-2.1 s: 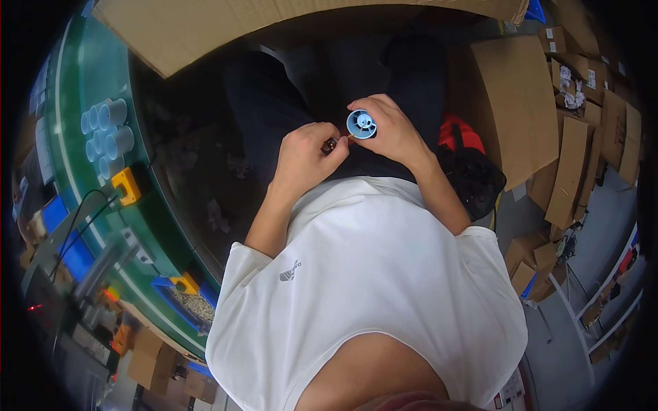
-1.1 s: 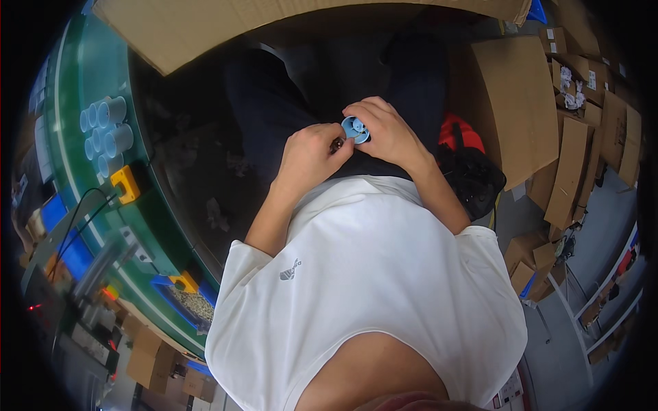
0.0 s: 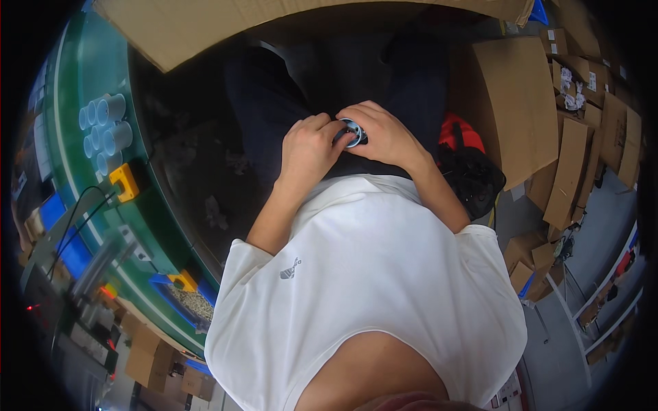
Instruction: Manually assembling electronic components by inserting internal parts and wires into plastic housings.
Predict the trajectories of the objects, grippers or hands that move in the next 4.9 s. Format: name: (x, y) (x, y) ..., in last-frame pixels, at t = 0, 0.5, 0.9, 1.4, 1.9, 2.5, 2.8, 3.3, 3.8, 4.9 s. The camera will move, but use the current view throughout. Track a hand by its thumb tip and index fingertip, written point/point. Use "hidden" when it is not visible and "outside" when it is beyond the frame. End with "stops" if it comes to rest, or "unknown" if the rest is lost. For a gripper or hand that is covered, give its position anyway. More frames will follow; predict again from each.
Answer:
light blue plastic housing: (351, 133) (351, 136) (349, 123) (353, 119) (358, 118) (392, 150) (410, 157) (380, 162) (385, 167) (100, 71)
left hand: (349, 137)/(342, 127) (347, 138)/(344, 127) (323, 111)/(323, 100) (330, 111)/(333, 101) (320, 103)/(328, 94) (337, 133)/(340, 131) (390, 206)/(384, 194) (366, 144)/(359, 139) (353, 118)/(349, 115) (233, 135)/(253, 133)
right hand: (350, 144)/(342, 117) (347, 146)/(339, 118) (344, 144)/(342, 109) (349, 122)/(346, 100) (356, 129)/(350, 92) (411, 148)/(377, 118) (434, 125)/(402, 117) (416, 158)/(353, 133) (403, 132)/(352, 131) (90, 82)/(94, 55)

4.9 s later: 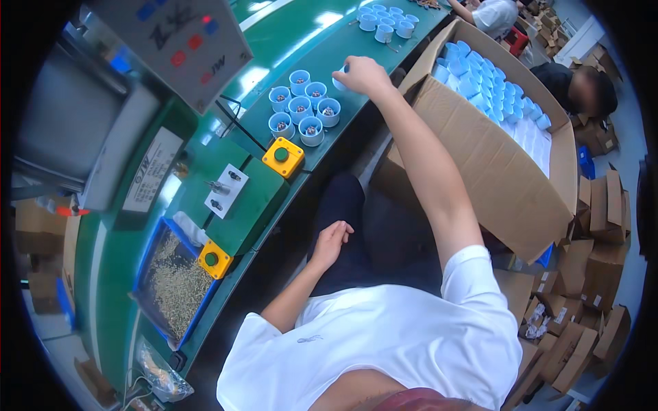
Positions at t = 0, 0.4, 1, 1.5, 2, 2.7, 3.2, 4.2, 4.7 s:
light blue plastic housing: hidden hidden (505, 76) hidden hidden (545, 244) (447, 277) (433, 279) (414, 297)
small motor stator with orange wire: hidden hidden hidden hidden hidden hidden (440, 260) (429, 267) (417, 261)
left hand: (346, 219)/(354, 230) (349, 232)/(348, 233) (386, 221)/(385, 221) (380, 224)/(379, 223) (387, 227)/(390, 224) (393, 228)/(392, 227) (429, 252)/(428, 256) (425, 268)/(420, 268) (423, 262)/(417, 264)
right hand: (332, 75)/(346, 64) (449, 38)/(445, 35) (501, 85)/(504, 85) (537, 237)/(537, 238) (524, 234)/(525, 238) (555, 240)/(557, 243) (444, 266)/(451, 266) (433, 269)/(435, 265) (407, 294)/(417, 277)

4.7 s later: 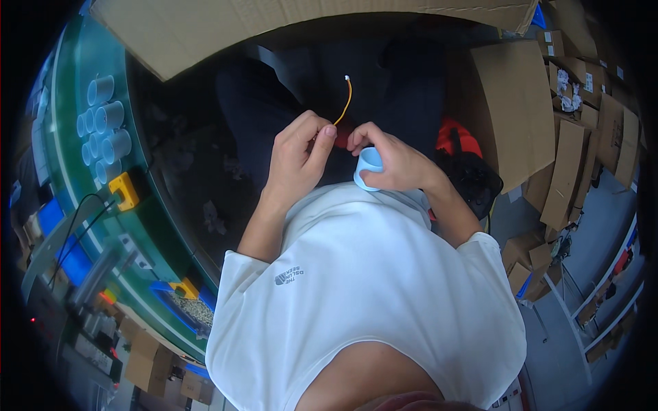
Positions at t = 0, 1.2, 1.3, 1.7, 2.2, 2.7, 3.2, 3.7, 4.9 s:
light blue plastic housing: (369, 169) (385, 108) (384, 108) (380, 122) (376, 128) (375, 127) (376, 126) (375, 127) (371, 114)
small motor stator with orange wire: (327, 132) (327, 161) (330, 160) (325, 164) (334, 163) (333, 167) (334, 169) (333, 166) (352, 141)
left hand: (334, 128)/(332, 133) (347, 150)/(339, 159) (350, 150)/(340, 160) (349, 162)/(337, 172) (353, 158)/(340, 167) (353, 164)/(339, 172) (353, 166)/(340, 175) (353, 164)/(340, 173) (364, 152)/(362, 131)
right hand: (356, 170)/(357, 139) (422, 89)/(386, 82) (416, 89)/(384, 82) (399, 94)/(375, 93) (393, 98)/(366, 101) (392, 99)/(366, 101) (393, 99)/(367, 101) (392, 99)/(366, 101) (399, 104)/(367, 82)

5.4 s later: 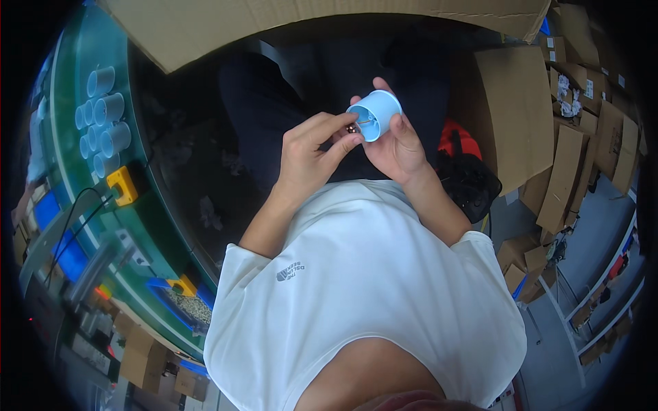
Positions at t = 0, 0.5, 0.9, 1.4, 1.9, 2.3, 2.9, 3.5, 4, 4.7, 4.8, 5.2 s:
light blue plastic housing: (373, 115) (355, 116) (353, 117) (357, 115) (354, 120) (361, 120) (369, 113) (373, 103) (362, 103) (221, 114) (148, 117) (86, 64)
small motor stator with orange wire: (352, 129) (354, 128) (353, 125) (357, 119) (363, 117) (369, 115) (376, 112) hidden hidden (220, 114) hidden hidden
left hand: (361, 139)/(355, 118) (358, 136)/(347, 127) (352, 132)/(345, 122) (345, 131)/(343, 120) (327, 119)/(330, 106) (322, 124)/(323, 108) (350, 141)/(356, 140) (358, 145)/(353, 151) (364, 143)/(355, 149) (226, 175)/(257, 179) (207, 173)/(242, 176) (222, 175)/(247, 179)
right hand: (398, 118)/(369, 84) (373, 107)/(352, 94) (370, 105)/(350, 97) (368, 113)/(352, 95) (345, 129)/(350, 97) (358, 122)/(351, 98) (388, 100)/(363, 106) (398, 88)/(367, 105) (380, 97)/(363, 83) (225, 138)/(209, 96) (151, 140)/(138, 98) (79, 77)/(83, 56)

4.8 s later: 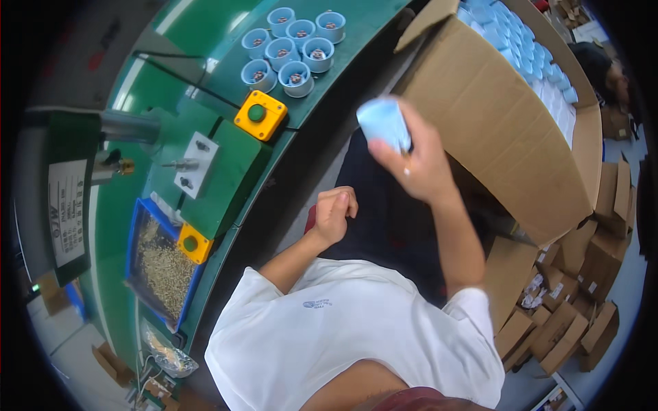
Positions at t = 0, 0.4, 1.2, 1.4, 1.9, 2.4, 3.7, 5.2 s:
light blue plastic housing: (383, 124) outside hidden hidden hidden hidden hidden hidden
light blue plastic housing: hidden hidden hidden hidden (522, 91) hidden (530, 222) (436, 251)
left hand: (343, 193)/(350, 216) (300, 191)/(310, 211) (377, 146)/(360, 158) (363, 141)/(347, 153) (385, 149)/(367, 158) (388, 145)/(370, 151) (380, 155)/(377, 144) (423, 240)/(419, 240)
right hand: (373, 140)/(385, 101) outside (526, 236)/(521, 238) (576, 244)/(577, 240) (528, 106)/(526, 95) (518, 76)/(514, 68) (537, 213)/(539, 211) (452, 243)/(446, 235)

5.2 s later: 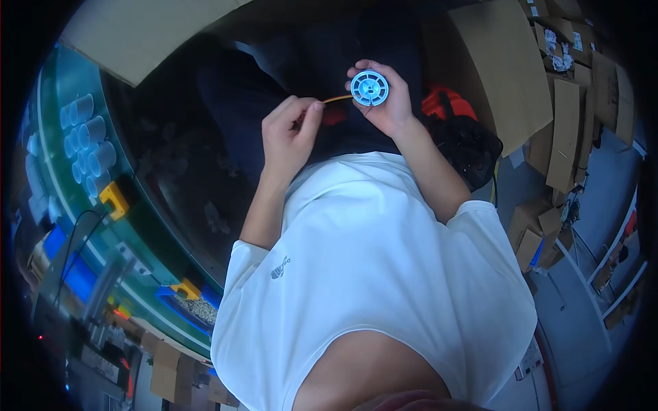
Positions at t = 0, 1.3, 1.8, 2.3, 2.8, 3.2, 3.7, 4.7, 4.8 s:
light blue plastic housing: (369, 88) (350, 89) (341, 92) (338, 94) (335, 100) (331, 109) (327, 110) (332, 103) (332, 102)
small motor stator with orange wire: (299, 120) (304, 122) (310, 118) (318, 109) (323, 107) (328, 109) (327, 108) (332, 103) (334, 102)
left hand: (318, 102)/(318, 104) (321, 104)/(319, 101) (321, 103)/(316, 103) (326, 107)/(326, 92) (334, 109)/(326, 95) (333, 116)/(326, 103) (331, 114)/(323, 105) (304, 105)/(303, 91) (308, 113)/(307, 99)
right hand: (378, 63)/(361, 63) (346, 100)/(345, 71) (342, 105)/(336, 75) (340, 105)/(335, 76) (337, 113)/(331, 82) (336, 119)/(325, 90) (332, 125)/(318, 94) (329, 121)/(319, 93) (333, 117)/(321, 93)

